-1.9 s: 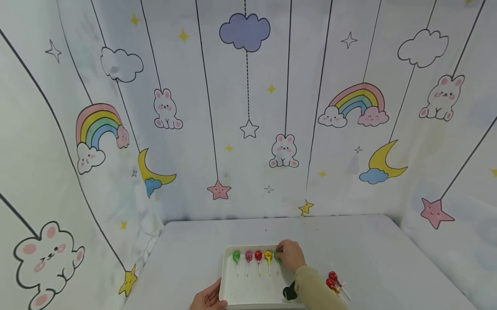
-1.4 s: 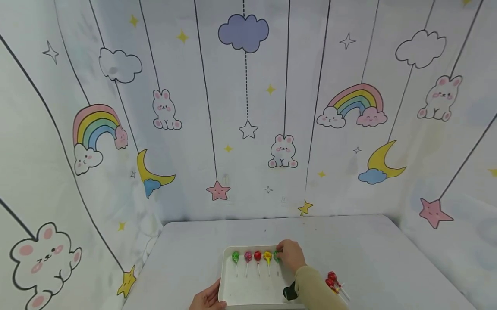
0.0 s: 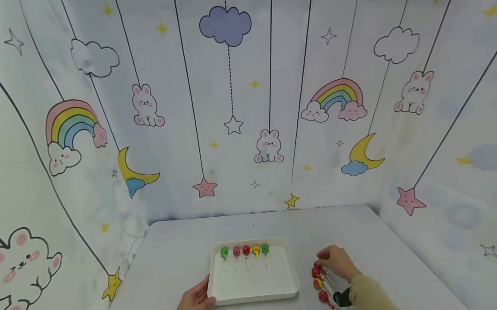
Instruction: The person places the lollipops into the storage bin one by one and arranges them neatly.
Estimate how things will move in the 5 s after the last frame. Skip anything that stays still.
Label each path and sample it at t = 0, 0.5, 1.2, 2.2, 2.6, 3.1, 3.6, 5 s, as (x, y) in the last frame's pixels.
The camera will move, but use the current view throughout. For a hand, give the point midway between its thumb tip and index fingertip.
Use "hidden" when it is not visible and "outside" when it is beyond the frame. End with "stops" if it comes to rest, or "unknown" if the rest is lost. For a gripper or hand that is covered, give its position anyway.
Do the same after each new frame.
red lollipop: (319, 264) (319, 265) (321, 261) (253, 252) (232, 269) (229, 278) stops
right hand: (319, 263) (319, 266) (320, 260) (252, 251) (230, 269) (229, 278) (230, 279) (246, 259)

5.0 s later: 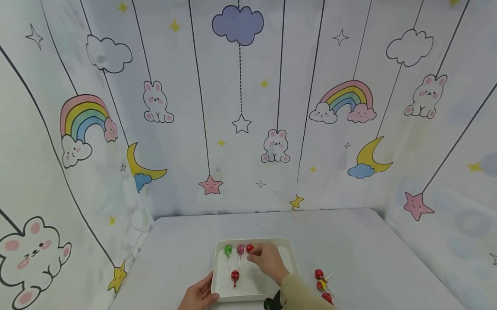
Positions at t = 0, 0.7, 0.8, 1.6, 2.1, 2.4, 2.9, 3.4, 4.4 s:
red lollipop: (319, 275) (319, 275) (319, 275) (319, 274) (318, 272) (314, 262) (284, 252) (250, 265) (246, 274)
right hand: (250, 258) (322, 260) (322, 265) (320, 275) (320, 273) (315, 264) (286, 254) (252, 267) (246, 277)

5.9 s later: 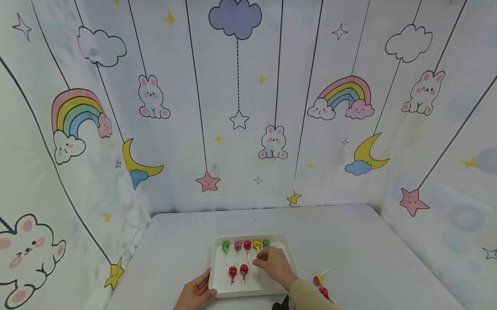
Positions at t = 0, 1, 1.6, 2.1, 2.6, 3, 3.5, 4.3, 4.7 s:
yellow and red lollipop: (318, 280) (318, 280) (318, 279) (315, 263) (295, 242) (267, 249) (255, 265) (253, 270) (254, 270)
right hand: (256, 263) (318, 281) (318, 286) (314, 268) (294, 243) (268, 250) (255, 266) stops

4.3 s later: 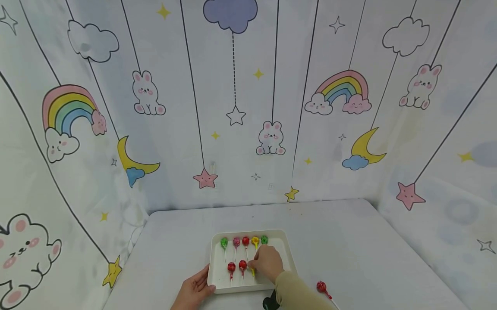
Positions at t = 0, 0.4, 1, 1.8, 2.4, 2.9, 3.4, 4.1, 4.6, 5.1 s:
red lollipop: (322, 288) (322, 288) (322, 288) (322, 288) (322, 288) (321, 287) (319, 275) (292, 250) (267, 254) (262, 263)
right hand: (252, 266) (253, 265) (258, 262) (311, 260) (321, 287) (321, 289) (318, 275) (292, 249) (267, 254) (263, 263)

